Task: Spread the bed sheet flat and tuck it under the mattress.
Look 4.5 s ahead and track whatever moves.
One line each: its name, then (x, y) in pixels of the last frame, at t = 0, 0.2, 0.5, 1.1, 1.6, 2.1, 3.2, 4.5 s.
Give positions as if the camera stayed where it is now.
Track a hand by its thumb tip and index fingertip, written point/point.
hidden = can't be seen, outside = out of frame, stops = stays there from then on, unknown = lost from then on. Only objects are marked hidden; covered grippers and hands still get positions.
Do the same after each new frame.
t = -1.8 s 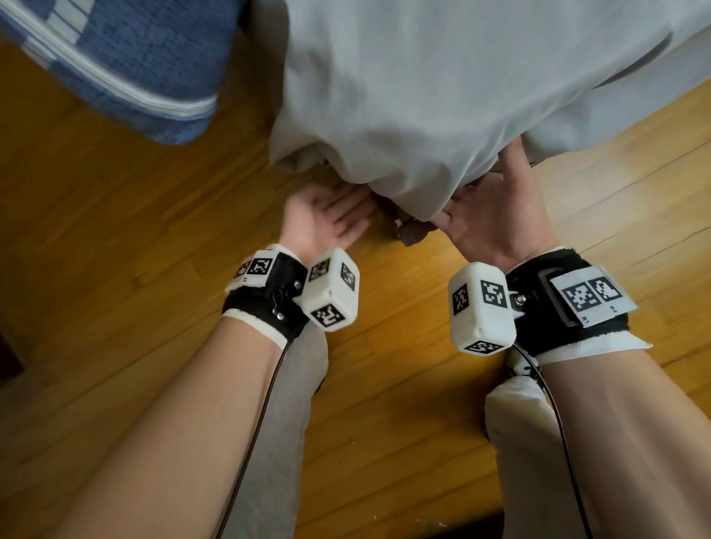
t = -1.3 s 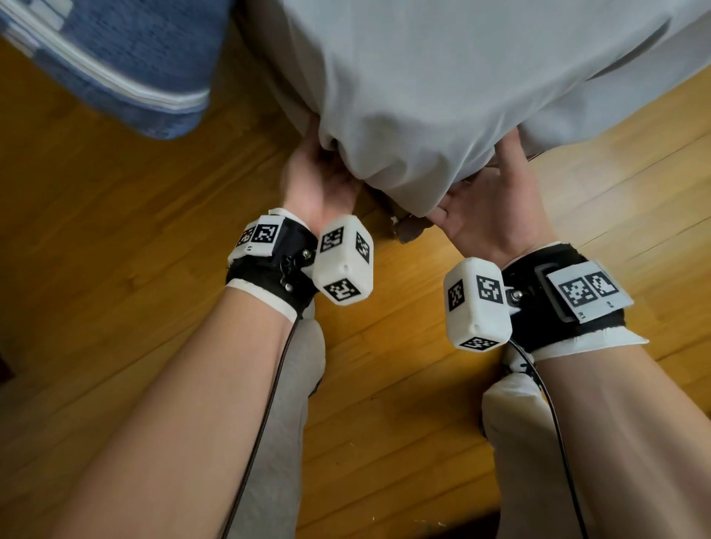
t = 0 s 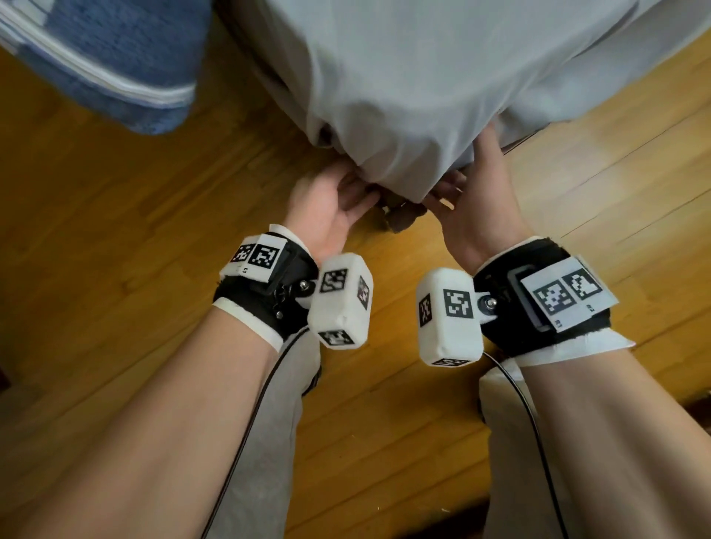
grey bed sheet: (433, 67) (436, 67) outside outside outside outside outside outside
left hand: (350, 166)/(358, 163) (360, 185)/(362, 181) (374, 183)/(346, 177) unknown
right hand: (469, 119)/(435, 143) (463, 134)/(459, 156) (576, 117)/(536, 148) unknown

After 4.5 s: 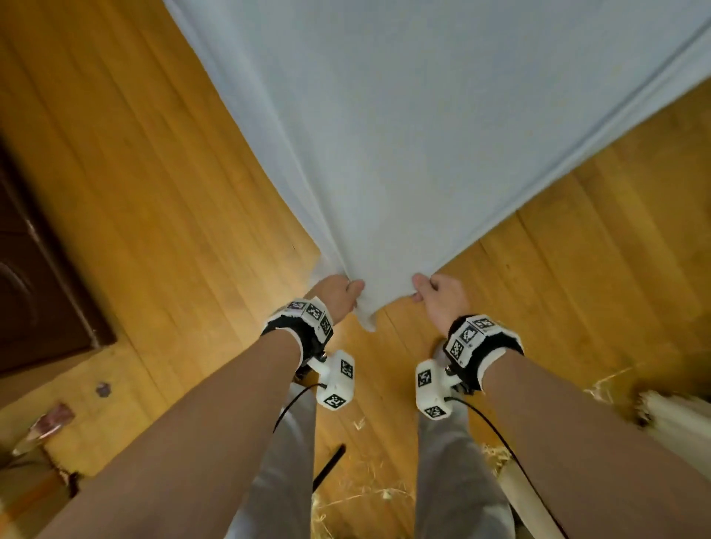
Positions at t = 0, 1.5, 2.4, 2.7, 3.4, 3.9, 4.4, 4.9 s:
grey bed sheet: (422, 111) (393, 176) (395, 180) (395, 184) (388, 189) stops
left hand: (360, 279)/(351, 308) (340, 249)/(359, 259) (350, 281)/(358, 295) (350, 283)/(340, 288) (344, 256)/(346, 262) (310, 255)/(314, 249) (343, 233)/(353, 244) (341, 236)/(349, 241)
right hand: (417, 275)/(416, 301) (404, 259)/(385, 264) (402, 245)/(386, 245) (401, 247)/(385, 247) (401, 247)/(387, 252) (396, 279)/(389, 280) (380, 271)/(359, 279) (418, 243)/(387, 241)

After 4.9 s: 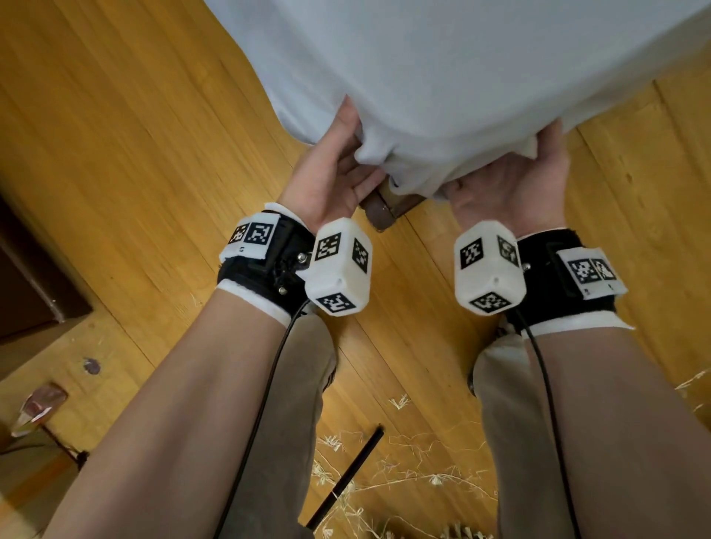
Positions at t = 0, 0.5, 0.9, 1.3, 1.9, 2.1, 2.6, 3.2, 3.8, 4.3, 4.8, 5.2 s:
grey bed sheet: (433, 67) (434, 63) (441, 67) (434, 88) hidden hidden hidden hidden hidden hidden hidden hidden
left hand: (358, 108)/(376, 129) (379, 166)/(381, 177) (394, 162)/(389, 162) (385, 166)/(388, 173) unknown
right hand: (533, 109)/(457, 117) (469, 188)/(433, 197) (515, 148)/(442, 176) (528, 136)/(452, 155) unknown

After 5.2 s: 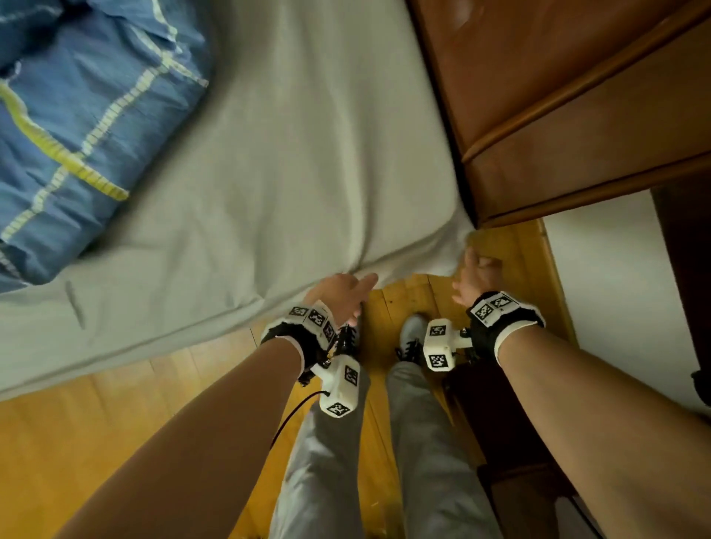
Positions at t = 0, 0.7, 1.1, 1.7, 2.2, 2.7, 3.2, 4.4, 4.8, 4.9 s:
grey bed sheet: (278, 178) (269, 214) (292, 200) (297, 205) (292, 202) (282, 205) (314, 225) (315, 234) stops
left hand: (369, 276)/(363, 301) (308, 290)/(309, 292) (357, 275)/(360, 297) (354, 298)/(360, 314) (345, 271)/(357, 272) (357, 287)/(362, 287) (332, 277)/(351, 271) (348, 287)/(346, 271) (353, 272)/(352, 273) (349, 269)/(353, 272)
right hand: (463, 250)/(464, 265) (407, 247)/(411, 248) (433, 268)/(434, 282) (447, 215)/(445, 243) (444, 247)/(446, 249) (450, 238)/(453, 239) (435, 248)/(426, 244) (428, 238)/(409, 230) (402, 253)/(406, 250) (403, 253)/(406, 250)

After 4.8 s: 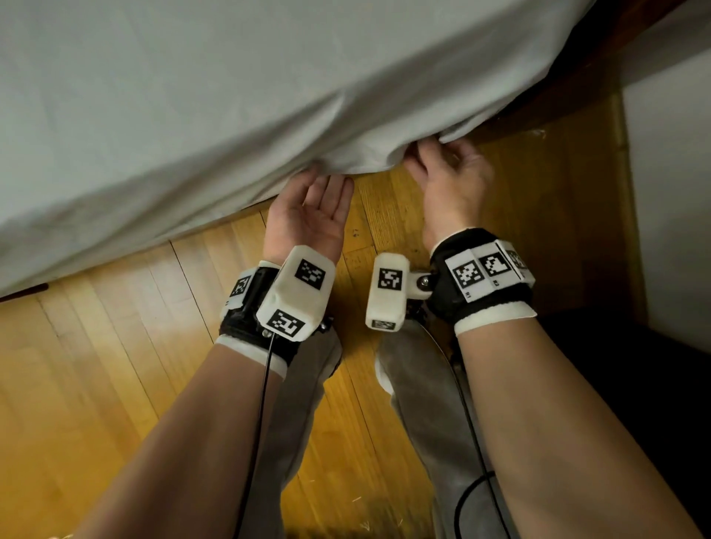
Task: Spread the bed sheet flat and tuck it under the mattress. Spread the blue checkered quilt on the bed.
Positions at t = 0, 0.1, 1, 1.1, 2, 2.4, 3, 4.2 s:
grey bed sheet: (244, 94) (249, 97) (259, 98) (254, 99) (242, 109) (246, 110) (252, 112) outside
left hand: (322, 174)/(320, 175) (316, 169)/(321, 173) (330, 182)/(331, 175) (327, 182)/(337, 187) (312, 195)/(310, 187) (305, 195)/(306, 186) (295, 184)/(313, 174) unknown
right hand: (416, 143)/(424, 140) (418, 144)/(423, 140) (414, 141)/(420, 136) (416, 144)/(412, 138) (475, 129)/(488, 138) (446, 132)/(448, 131) (450, 115)/(429, 117) unknown

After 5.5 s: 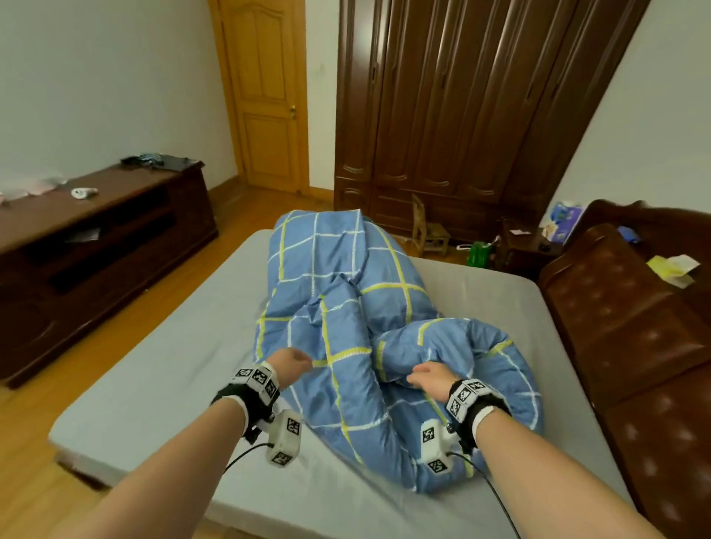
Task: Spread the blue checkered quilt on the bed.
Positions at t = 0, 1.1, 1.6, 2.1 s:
blue checkered quilt: (367, 333) (367, 333) (367, 328) (348, 320)
left hand: (310, 366)/(310, 366) (288, 295)/(285, 286) (294, 320)/(314, 304) (220, 302)/(227, 301)
right hand: (408, 382)/(412, 387) (328, 304)/(362, 300) (313, 326)/(308, 325) (261, 348)/(265, 344)

